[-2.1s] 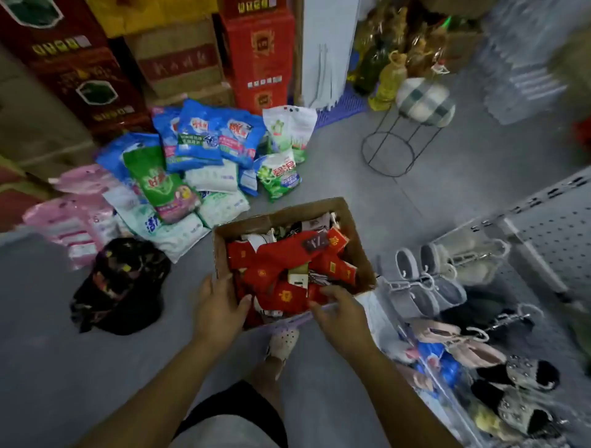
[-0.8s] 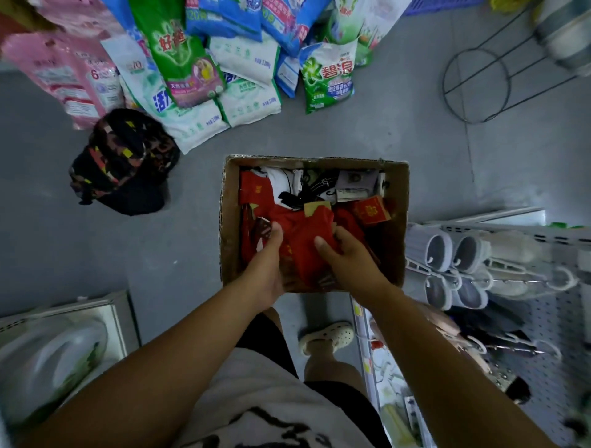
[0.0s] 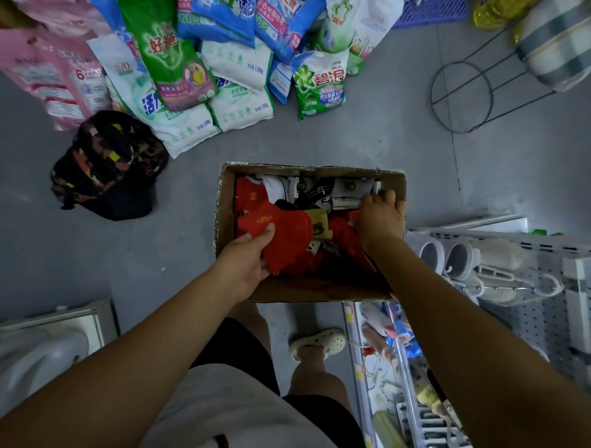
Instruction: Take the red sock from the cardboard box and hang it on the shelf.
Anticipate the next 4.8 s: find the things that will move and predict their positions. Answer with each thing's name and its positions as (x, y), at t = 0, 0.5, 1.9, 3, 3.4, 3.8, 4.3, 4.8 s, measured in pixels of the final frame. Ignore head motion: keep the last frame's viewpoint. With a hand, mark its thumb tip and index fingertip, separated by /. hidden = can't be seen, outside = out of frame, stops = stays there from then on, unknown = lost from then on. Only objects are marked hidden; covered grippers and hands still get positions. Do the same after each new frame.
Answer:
red sock with dark brown tag: (280, 237) (288, 244) outside outside outside outside hidden hidden
red sock with red and gold label: (349, 235) (350, 241) outside outside outside outside outside hidden
left hand: (275, 227)/(278, 226) (282, 234)/(284, 230) outside outside outside unknown
right hand: (357, 217)/(364, 203) (369, 231)/(372, 239) outside outside outside outside unknown

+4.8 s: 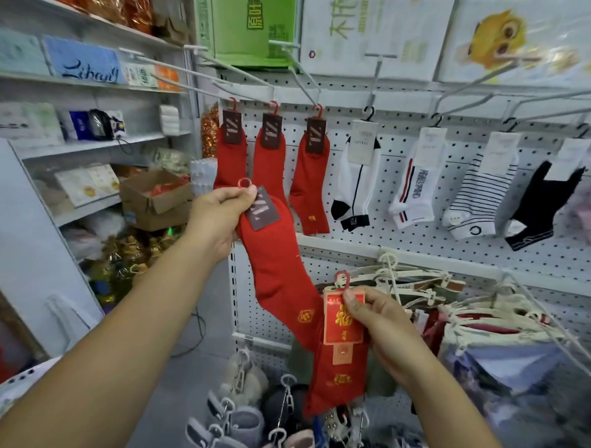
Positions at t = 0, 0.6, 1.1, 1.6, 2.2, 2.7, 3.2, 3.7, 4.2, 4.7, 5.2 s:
red sock with dark brown tag: (279, 268) (247, 242) (246, 170) (247, 173) (254, 168) hidden hidden hidden hidden hidden hidden
red sock with red and gold label: (340, 351) (256, 251) (277, 209) (283, 218) (334, 294) outside outside outside outside outside outside
left hand: (256, 190)/(255, 192) (267, 200)/(272, 202) (264, 132)/(264, 130) (255, 131)/(256, 129) (334, 288)/(336, 292) outside outside outside outside outside outside
right hand: (344, 292)/(334, 297) (277, 218)/(275, 221) (303, 175)/(302, 181) (311, 182)/(309, 189) (391, 265)/(381, 277) outside outside outside outside outside outside

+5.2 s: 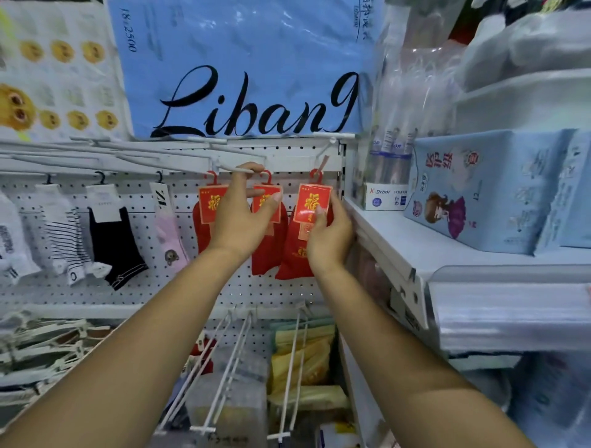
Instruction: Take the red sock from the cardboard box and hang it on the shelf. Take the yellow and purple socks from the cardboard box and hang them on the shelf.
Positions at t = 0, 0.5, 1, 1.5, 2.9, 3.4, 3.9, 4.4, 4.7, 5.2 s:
red sock with red and gold label: (304, 233) (313, 228) stops
left hand: (280, 194)/(264, 169) (261, 230)/(244, 197) (154, 377)/(153, 346) outside unknown
right hand: (323, 208)/(333, 189) (314, 231)/(333, 210) (227, 343)/(245, 306) outside outside outside outside outside outside outside

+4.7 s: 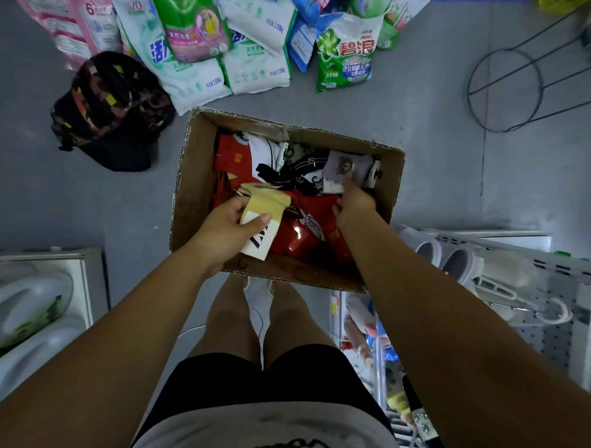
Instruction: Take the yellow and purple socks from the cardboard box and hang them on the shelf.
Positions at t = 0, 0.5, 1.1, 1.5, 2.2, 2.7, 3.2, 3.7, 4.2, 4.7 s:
yellow bear sock: (263, 214) (252, 217) (251, 284) (258, 394) outside outside outside outside hidden hidden
purple bear sock: (346, 169) (322, 190) (312, 300) (325, 402) outside outside outside outside hidden hidden
left hand: (268, 215)/(269, 205) (257, 220)/(252, 207) (261, 313)/(266, 294) (251, 406)/(266, 397) outside outside outside unknown
right hand: (341, 176)/(341, 188) (327, 207)/(329, 211) (272, 326)/(284, 314) (316, 429)/(338, 412) outside outside outside unknown

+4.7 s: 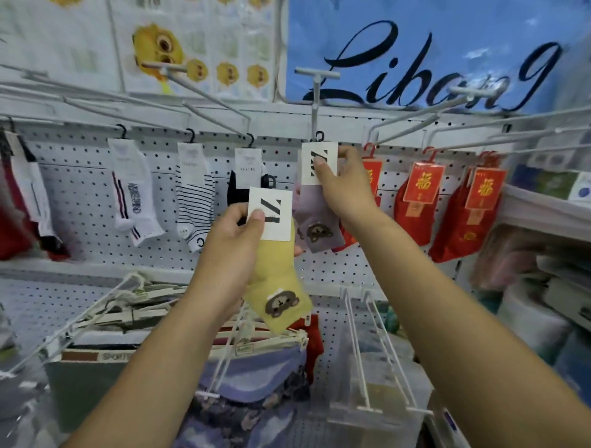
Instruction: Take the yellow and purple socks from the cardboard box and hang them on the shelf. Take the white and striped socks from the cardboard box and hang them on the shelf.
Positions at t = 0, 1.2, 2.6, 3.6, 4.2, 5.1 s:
yellow bear sock: (275, 268) (312, 201) (302, 232) hidden hidden hidden
left hand: (262, 209)/(273, 208) (240, 138)/(218, 122) (157, 436)/(139, 390) unknown
right hand: (318, 159)/(326, 155) (326, 156)/(328, 161) (201, 414)/(203, 366) outside outside outside

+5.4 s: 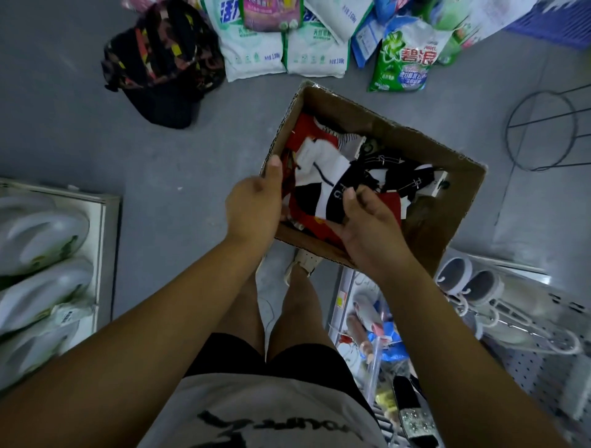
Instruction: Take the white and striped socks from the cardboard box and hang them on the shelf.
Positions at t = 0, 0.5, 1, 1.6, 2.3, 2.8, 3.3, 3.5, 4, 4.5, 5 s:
white sock with black heel and cuff: (323, 180) (311, 190) (305, 201) (348, 232) (401, 287) outside outside outside outside outside outside
black and white striped sock: (345, 144) (345, 144) (350, 150) (460, 211) (464, 437) outside outside outside outside outside outside
left hand: (274, 158)/(282, 194) (305, 178)/(305, 178) (298, 183)/(296, 185) (348, 202)/(352, 200) (431, 277)/(422, 245) outside outside outside outside outside outside
right hand: (346, 196)/(330, 187) (363, 159)/(358, 170) (357, 154)/(356, 161) (493, 219)/(486, 213) (505, 387)/(504, 380) outside outside outside outside outside outside

